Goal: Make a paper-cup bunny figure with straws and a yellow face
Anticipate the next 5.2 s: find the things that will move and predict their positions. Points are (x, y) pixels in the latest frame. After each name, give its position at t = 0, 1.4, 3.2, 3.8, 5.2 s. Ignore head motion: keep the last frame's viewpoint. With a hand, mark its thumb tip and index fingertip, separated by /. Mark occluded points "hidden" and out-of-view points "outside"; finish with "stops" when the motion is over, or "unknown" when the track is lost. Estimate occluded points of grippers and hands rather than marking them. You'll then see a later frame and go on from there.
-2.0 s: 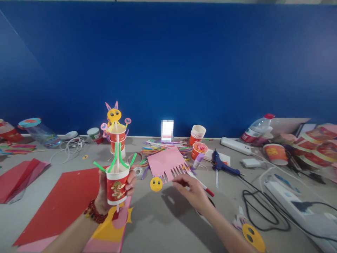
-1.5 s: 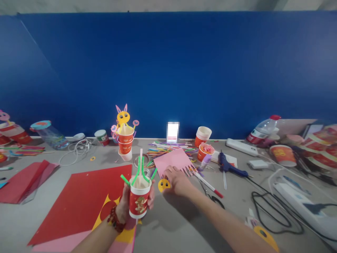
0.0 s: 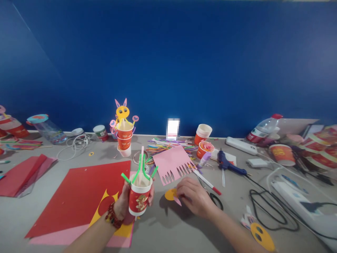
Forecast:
red paper cup with green and white straws: (140, 196) (142, 198) (149, 210) (153, 204) (158, 201)
yellow paper bunny face with pink ears: (171, 195) (175, 201) stops
left hand: (127, 181)/(152, 181) (130, 182)/(155, 183) (136, 210)/(163, 200) (140, 224)/(161, 193) (155, 226)/(163, 186)
right hand: (183, 192)/(177, 197) (183, 194)/(177, 194) (159, 230)/(164, 173) (189, 189)/(188, 203) (164, 219)/(163, 214)

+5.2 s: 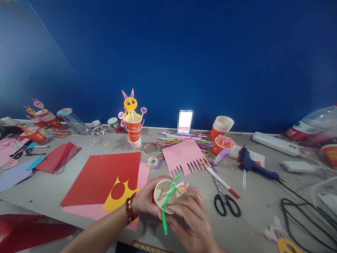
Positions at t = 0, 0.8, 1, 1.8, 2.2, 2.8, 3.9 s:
red paper cup with green and white straws: (164, 195) (164, 195) (163, 195) (176, 208) (174, 207) (163, 203) (138, 165)
left hand: (158, 219)/(171, 180) (157, 229)/(171, 183) (156, 224)/(170, 182) (158, 250)/(177, 199) (159, 247)/(176, 199) (148, 187)/(175, 204) (143, 165)/(135, 146)
right hand: (169, 214)/(167, 209) (170, 214)/(166, 216) (171, 219)/(167, 213) (180, 196)/(179, 195) (180, 195)/(179, 194) (188, 186)/(185, 194) (184, 193)/(181, 196)

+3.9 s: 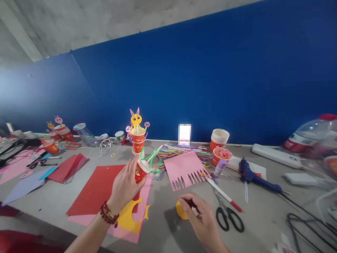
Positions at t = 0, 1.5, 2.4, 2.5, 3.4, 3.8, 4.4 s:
red paper cup with green and white straws: (141, 171) (134, 181) stops
thin roll of double-sided tape: (154, 160) (154, 160) (154, 160) (154, 160) (154, 160) (156, 160) (158, 151)
left hand: (145, 174)/(139, 156) (186, 218)/(204, 209) outside/(229, 241) (189, 216)/(192, 189) (186, 225)/(189, 200) (153, 163)/(156, 167) (158, 154)/(158, 156)
right hand: (182, 200)/(180, 204) (192, 207)/(186, 216) unknown

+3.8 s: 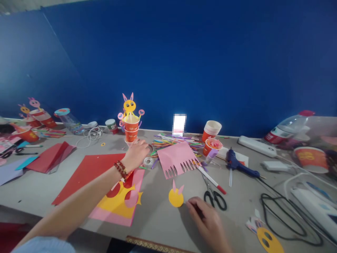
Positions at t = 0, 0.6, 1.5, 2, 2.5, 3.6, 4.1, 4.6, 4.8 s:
thin roll of double-sided tape: (150, 149) (152, 140) (181, 179) (180, 182) (177, 180) (151, 183) stops
small white strip of tape with backing: hidden hidden hidden (189, 199) (186, 203) (190, 197) (182, 194) stops
left hand: (147, 152)/(149, 156) (151, 143)/(151, 145) (181, 197)/(189, 183) (178, 196)/(185, 195) (173, 194)/(184, 193) (183, 244)/(184, 205) (179, 241)/(180, 208) (178, 242)/(181, 208) (179, 244)/(180, 208)
right hand: (188, 204)/(188, 210) (192, 202)/(190, 208) (190, 198)/(188, 194) (194, 202)/(195, 205) (191, 203)/(190, 205) (204, 202)/(199, 202) (195, 196)/(189, 195) (191, 195)/(186, 196) (190, 195)/(185, 196)

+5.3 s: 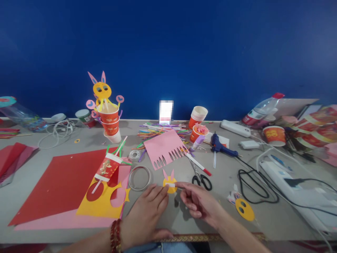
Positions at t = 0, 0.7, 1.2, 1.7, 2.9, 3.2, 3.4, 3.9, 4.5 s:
yellow paper bunny face with pink ears: (170, 185) (171, 187) (171, 185) (164, 184) (164, 171) (166, 169) (164, 166) (160, 178) (165, 171)
small white strip of tape with backing: (171, 185) (171, 186) (171, 185) hidden hidden hidden hidden (161, 178) (165, 171)
left hand: (174, 240)/(170, 198) (174, 233)/(169, 195) (172, 227)/(170, 195) (163, 195)/(167, 188) (159, 172)/(157, 163) (159, 167)/(160, 171) (159, 166)/(159, 170) (166, 178)/(169, 186) (159, 173)/(159, 179)
right hand: (182, 184)/(176, 182) (182, 197)/(172, 186) (183, 200)/(175, 185) (170, 201)/(167, 184) (173, 172)/(170, 175) (171, 172)/(173, 178) (172, 176)/(170, 176) (169, 173)/(169, 176) (172, 169)/(174, 169)

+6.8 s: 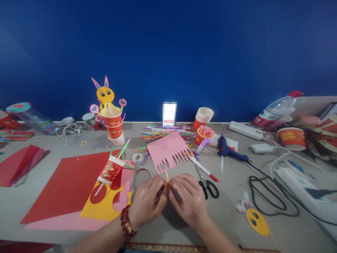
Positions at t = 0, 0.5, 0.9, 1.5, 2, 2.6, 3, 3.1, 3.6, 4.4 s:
yellow paper bunny face with pink ears: (167, 181) (168, 182) (169, 182) (169, 178) (168, 181) (171, 181) (161, 170) (161, 169) (160, 180) (151, 170)
small white strip of tape with backing: hidden hidden hidden hidden hidden hidden (190, 170) (186, 171) (168, 178) (183, 188)
left hand: (164, 190)/(165, 195) (164, 190)/(166, 195) (163, 191)/(167, 195) (163, 185)/(165, 191) (163, 188)/(165, 195) (165, 187)/(167, 194) (154, 170)/(155, 176) (154, 168)/(155, 174) (162, 183)/(164, 189) (152, 168)/(154, 174)
right hand: (172, 187)/(167, 187) (172, 185)/(171, 188) (171, 188)/(169, 192) (172, 187)/(168, 187) (173, 186)/(169, 187) (173, 187)/(171, 191) (195, 173)/(192, 176) (194, 172)/(191, 170) (171, 184)/(171, 179) (187, 189)/(188, 191)

